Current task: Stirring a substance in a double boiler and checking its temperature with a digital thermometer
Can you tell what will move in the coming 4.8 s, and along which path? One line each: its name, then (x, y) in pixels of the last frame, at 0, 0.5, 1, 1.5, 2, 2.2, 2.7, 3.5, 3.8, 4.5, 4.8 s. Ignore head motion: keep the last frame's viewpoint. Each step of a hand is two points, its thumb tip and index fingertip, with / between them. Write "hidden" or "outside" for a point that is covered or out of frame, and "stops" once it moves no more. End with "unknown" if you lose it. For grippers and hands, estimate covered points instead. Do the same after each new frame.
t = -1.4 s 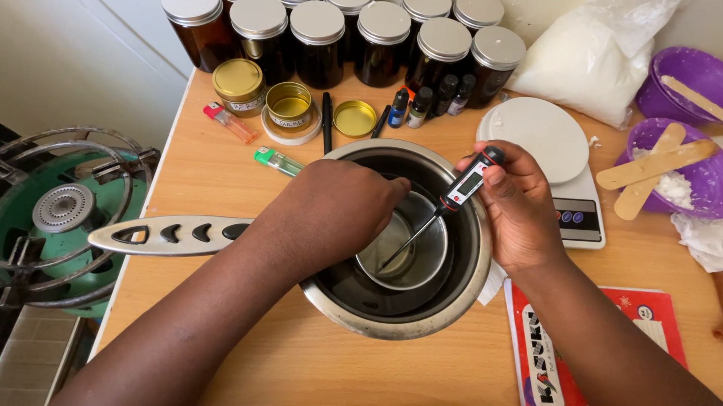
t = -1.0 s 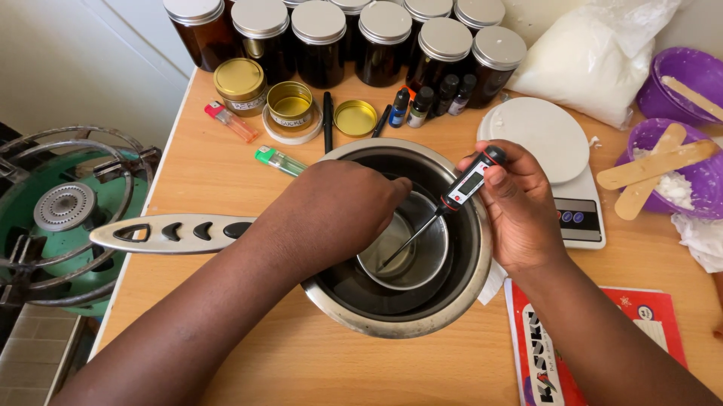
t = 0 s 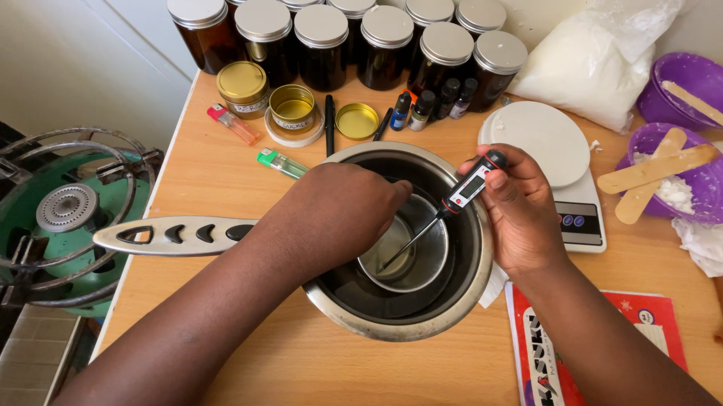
left hand: (381, 203)/(391, 198) (384, 204)/(392, 199) (382, 204)/(394, 198) (385, 204)/(395, 195) (385, 204)/(405, 186) (387, 205)/(399, 191) (380, 206)/(403, 185) (384, 207)/(401, 188) (382, 205)/(401, 187) (383, 207)/(405, 186) (385, 208)/(396, 194)

